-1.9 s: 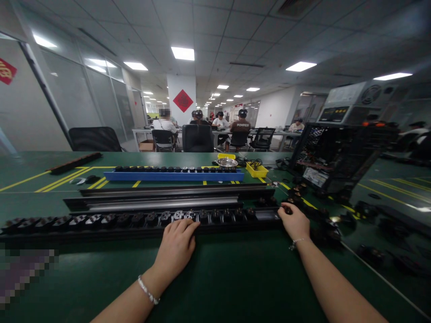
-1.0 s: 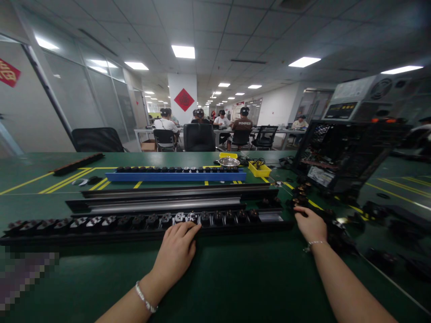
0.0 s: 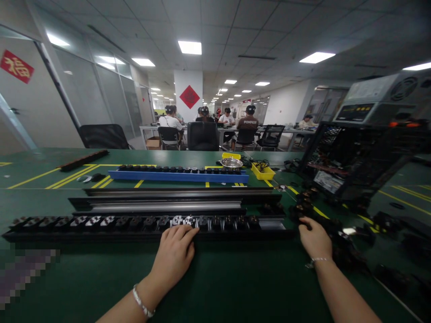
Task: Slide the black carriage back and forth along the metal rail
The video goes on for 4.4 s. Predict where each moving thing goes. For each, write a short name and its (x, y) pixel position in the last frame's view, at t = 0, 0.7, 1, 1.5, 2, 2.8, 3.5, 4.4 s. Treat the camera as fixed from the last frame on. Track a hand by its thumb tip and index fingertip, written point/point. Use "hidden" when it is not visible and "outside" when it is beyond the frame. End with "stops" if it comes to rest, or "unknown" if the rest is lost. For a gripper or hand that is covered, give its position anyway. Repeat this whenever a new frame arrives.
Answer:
black socket module: (254, 222) (254, 222) (257, 220) (256, 222) (258, 220) (264, 220) (270, 219) (278, 219)
left hand: (189, 242)/(199, 229) (193, 244)/(203, 231) (202, 244)/(209, 231) (205, 245)/(213, 231) stops
right hand: (303, 226)/(298, 221) (281, 219)/(275, 212) (252, 219)/(252, 214) (252, 221)/(253, 217) (254, 220)/(254, 213) (261, 222)/(260, 214) (268, 222)/(267, 213) (275, 221)/(274, 214)

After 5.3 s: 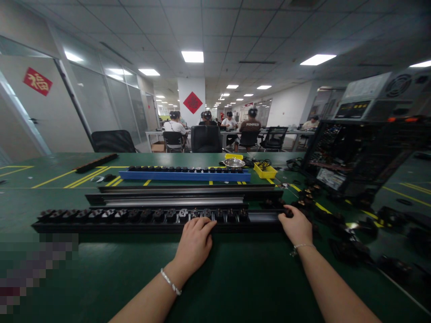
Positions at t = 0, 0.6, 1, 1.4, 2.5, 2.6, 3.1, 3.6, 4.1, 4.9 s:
black socket module: (288, 213) (292, 212) (294, 212) (296, 212) (295, 209) (299, 208) hidden hidden hidden hidden
black socket module: (243, 215) (243, 215) (243, 215) (243, 215) (243, 215) (243, 215) (243, 215) (247, 220) (247, 220) (253, 219)
right hand: (283, 214)/(283, 207) (286, 214)/(287, 208) (288, 214)/(289, 208) (289, 214)/(290, 209) (292, 210)/(294, 200) (296, 210)/(300, 200) (257, 212)/(254, 207) (242, 221)/(245, 215) (244, 220)/(246, 214) (251, 220)/(250, 214)

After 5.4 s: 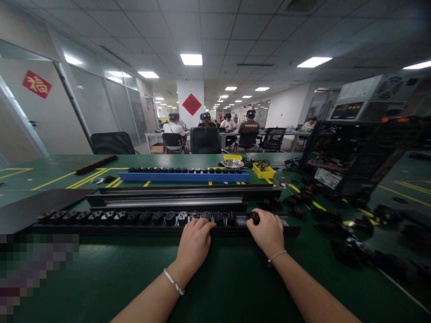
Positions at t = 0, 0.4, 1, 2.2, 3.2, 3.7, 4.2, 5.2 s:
black socket module: (255, 218) (259, 217) (263, 218) (269, 218) (277, 217) (280, 217) (283, 217) (290, 216)
right hand: (253, 219)/(252, 214) (257, 219)/(255, 214) (258, 217)/(260, 213) (265, 218)/(267, 212) (272, 217)/(275, 211) (273, 218)/(279, 211) (277, 217)/(280, 212) (284, 217)/(286, 210)

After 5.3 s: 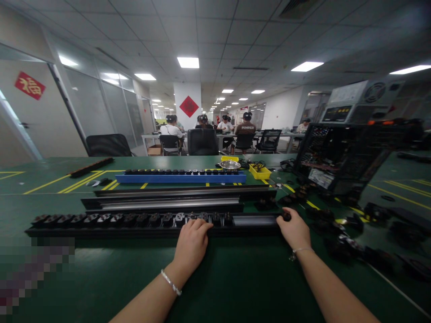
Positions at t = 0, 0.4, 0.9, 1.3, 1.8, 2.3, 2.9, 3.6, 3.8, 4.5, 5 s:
black socket module: (286, 215) (290, 215) (300, 218) (300, 219) hidden hidden hidden hidden hidden hidden hidden
black socket module: (228, 218) (228, 218) (228, 218) (228, 218) (228, 218) (228, 217) (230, 218) (230, 218) (230, 218) (238, 218) (241, 217)
right hand: (281, 216)/(283, 209) (284, 216)/(285, 210) (295, 218)/(296, 215) (297, 222)/(297, 213) (289, 214)/(284, 206) (225, 222)/(227, 211) (228, 219)/(228, 212) (228, 220)/(229, 212) (229, 219)/(230, 212) (237, 219)/(237, 212) (240, 218)/(240, 213)

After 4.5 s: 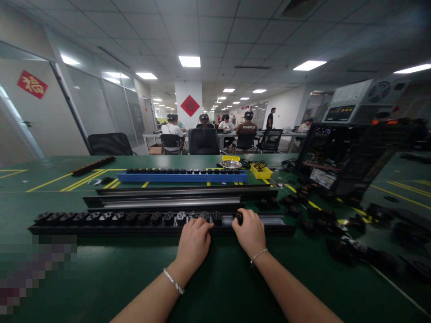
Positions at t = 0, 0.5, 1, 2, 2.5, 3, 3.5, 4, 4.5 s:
black socket module: (239, 217) (243, 217) (244, 217) (249, 216) (251, 216) (254, 216) (258, 216) (263, 215) (265, 216)
right hand: (238, 218)/(238, 212) (241, 218)/(241, 212) (242, 218)/(242, 213) (247, 218)/(247, 213) (249, 217)/(250, 213) (251, 216)/(253, 209) (256, 217)/(258, 209) (260, 217)/(263, 209) (262, 217)/(266, 209)

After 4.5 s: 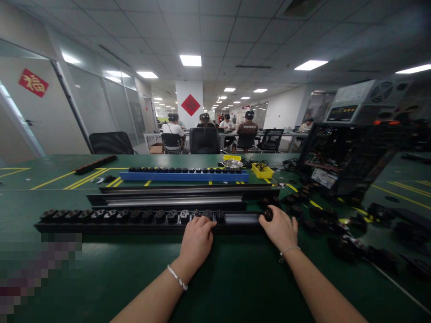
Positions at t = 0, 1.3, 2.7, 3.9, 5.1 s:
black socket module: (268, 214) (280, 214) (292, 214) (310, 218) hidden
right hand: (265, 215)/(269, 208) (272, 215)/(278, 210) (284, 215)/(286, 211) (300, 216)/(303, 214) (301, 207)/(295, 203)

